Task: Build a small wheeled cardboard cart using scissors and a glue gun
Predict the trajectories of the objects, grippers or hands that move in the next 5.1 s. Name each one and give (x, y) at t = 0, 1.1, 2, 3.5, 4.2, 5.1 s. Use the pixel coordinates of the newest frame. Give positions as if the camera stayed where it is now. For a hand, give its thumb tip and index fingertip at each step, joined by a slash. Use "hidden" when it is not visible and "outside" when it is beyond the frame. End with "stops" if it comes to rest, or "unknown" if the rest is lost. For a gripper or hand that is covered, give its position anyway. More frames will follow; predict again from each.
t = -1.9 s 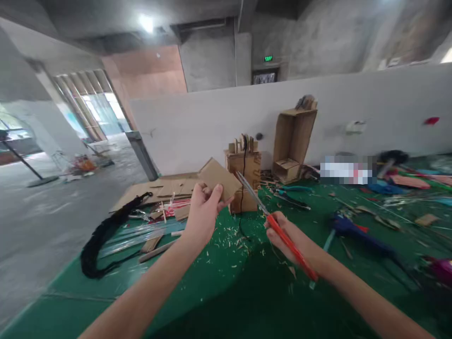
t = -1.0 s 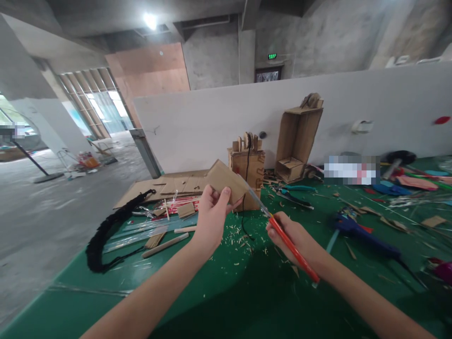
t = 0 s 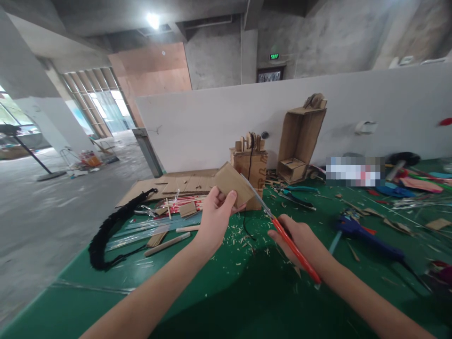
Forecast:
red and yellow scissors: (277, 224) (281, 218) (280, 225) (285, 219) (280, 226) (288, 216)
larger cardboard rectangle: (234, 186) (235, 188) (239, 195) (240, 197) (244, 203) (237, 194)
left hand: (237, 191)/(235, 184) (234, 190)/(233, 188) (236, 198)/(241, 196) (237, 201)/(243, 196) (241, 205)/(247, 202) (235, 195)/(237, 193)
right hand: (268, 231)/(279, 233) (275, 230)/(283, 243) (272, 232)/(279, 233) (278, 227)/(288, 243) (272, 234)/(281, 233) (281, 222)/(281, 232)

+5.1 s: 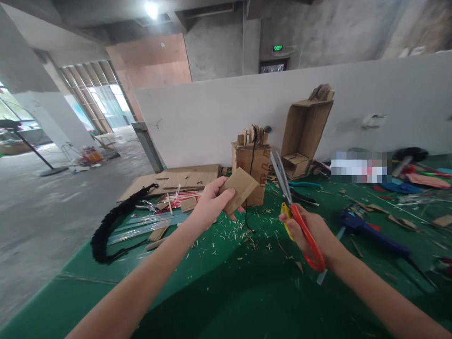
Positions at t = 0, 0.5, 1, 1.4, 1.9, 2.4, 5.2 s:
red and yellow scissors: (295, 211) (298, 208) (293, 204) (289, 200) (305, 204) stops
larger cardboard rectangle: (239, 188) (236, 186) (241, 192) (244, 196) (279, 221) (266, 216) (262, 224)
cardboard box model with wheels and black string: (252, 167) (252, 167) (252, 167) (252, 167) (252, 167) (254, 171) (260, 177)
left hand: (237, 190)/(239, 188) (237, 191)/(233, 181) (240, 197)/(238, 193) (243, 204)/(242, 195) (244, 205)/(241, 196) (245, 179)/(237, 163) (196, 205)/(195, 199)
right hand: (284, 218)/(284, 227) (286, 212)/(296, 222) (293, 211)/(302, 213) (292, 201)/(294, 193) (289, 213)/(281, 203) (274, 222)/(271, 205) (273, 231)/(270, 221)

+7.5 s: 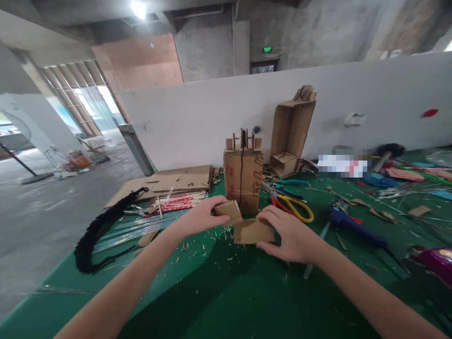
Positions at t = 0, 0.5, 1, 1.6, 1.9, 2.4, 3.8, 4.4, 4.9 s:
red and yellow scissors: (288, 203) (288, 203) (288, 203) (288, 203) (288, 203) (288, 203) (280, 203) stops
larger cardboard rectangle: (254, 232) (253, 231) (252, 229) (252, 232) (246, 237) (244, 246) (238, 231) stops
small cardboard rectangle: (229, 212) (224, 213) (227, 216) (229, 219) (229, 221) (232, 224) (220, 202) (222, 195) (211, 170)
left hand: (230, 219)/(231, 213) (225, 219)/(226, 208) (230, 222)/(229, 211) (231, 226)/(232, 215) (229, 226)/(232, 210) (231, 225)/(227, 228) (229, 206)/(228, 205) (229, 199)/(228, 196) (221, 171)/(216, 173)
right hand: (261, 243)/(257, 224) (259, 244)/(254, 224) (256, 242)/(256, 222) (250, 245)/(255, 226) (245, 248)/(253, 234) (238, 266)/(247, 245) (292, 214)/(292, 213) (287, 209)/(286, 203) (263, 220)/(263, 219)

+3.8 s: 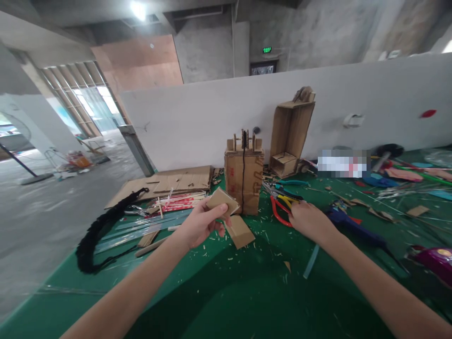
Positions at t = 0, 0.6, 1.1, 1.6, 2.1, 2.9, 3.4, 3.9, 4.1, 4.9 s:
red and yellow scissors: (280, 203) (278, 200) (280, 202) (256, 211) (260, 213) (262, 215) (272, 213) (270, 210) (270, 210) (267, 215)
small cardboard rectangle: (221, 202) (222, 196) (212, 171) (221, 166) (228, 168) (233, 176) (238, 174) (230, 170) (229, 167) (233, 173)
left hand: (229, 207)/(229, 206) (229, 199)/(229, 196) (222, 172)/(217, 174) (232, 166)/(228, 169) (240, 171)/(233, 180) (246, 178)/(238, 188) (250, 178)/(241, 184) (239, 177)/(236, 179) (239, 175)/(235, 179) (240, 181)/(236, 191)
right hand: (292, 214)/(292, 213) (287, 210)/(286, 203) (263, 221)/(263, 219) (253, 226)/(248, 228) (254, 227)/(251, 232) (256, 224)/(260, 236) (262, 218)/(262, 234) (264, 223)/(258, 217) (263, 226)/(258, 219) (259, 227)/(260, 226)

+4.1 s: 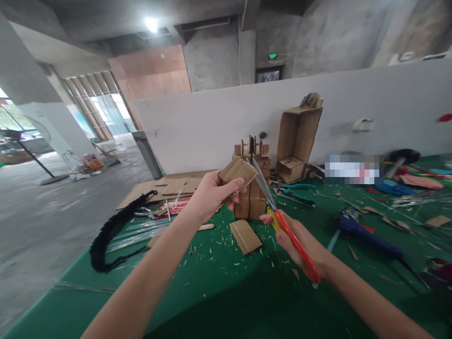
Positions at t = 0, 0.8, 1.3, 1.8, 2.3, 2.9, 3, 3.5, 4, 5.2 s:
red and yellow scissors: (278, 216) (274, 220) (274, 220) (273, 221) (276, 222) (275, 223) (276, 222) (280, 219) (282, 214) (298, 206)
small cardboard rectangle: (237, 172) (241, 178) (240, 178) (240, 180) (240, 180) (243, 187) (243, 186) (241, 181) (233, 174) hidden
left hand: (246, 180)/(242, 184) (248, 186)/(243, 196) (244, 184)/(244, 194) (244, 189)/(242, 202) (243, 191)/(242, 204) (247, 197)/(238, 214) (247, 195)/(238, 214) (247, 189)/(241, 202) (239, 177)/(238, 177) (210, 202)/(206, 200)
right hand: (271, 232)/(265, 224) (266, 233)/(267, 231) (267, 231)/(266, 232) (266, 231)/(267, 235) (267, 228)/(280, 240) (266, 230)/(278, 242) (265, 230)/(284, 243) (269, 225)/(286, 239) (273, 221)/(271, 224) (287, 202)/(292, 218)

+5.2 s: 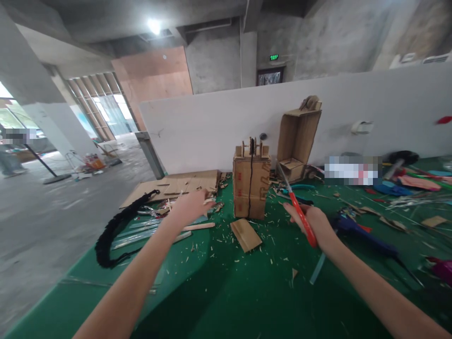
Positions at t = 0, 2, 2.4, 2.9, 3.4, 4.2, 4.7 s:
red and yellow scissors: (297, 205) (292, 206) (307, 202) (295, 209) (298, 211) (295, 211) (292, 211)
small cardboard rectangle: hidden hidden (204, 195) (255, 215) (247, 221) (240, 220) (242, 217)
cardboard scrap with white label: hidden hidden (223, 203) (252, 221) (260, 213) (258, 220) (258, 221)
right hand: (286, 201)/(291, 217) (282, 207)/(290, 217) (276, 211)/(288, 216) (261, 224)/(276, 219) (263, 216)/(279, 217) (262, 222)/(274, 219) (263, 224)/(275, 221)

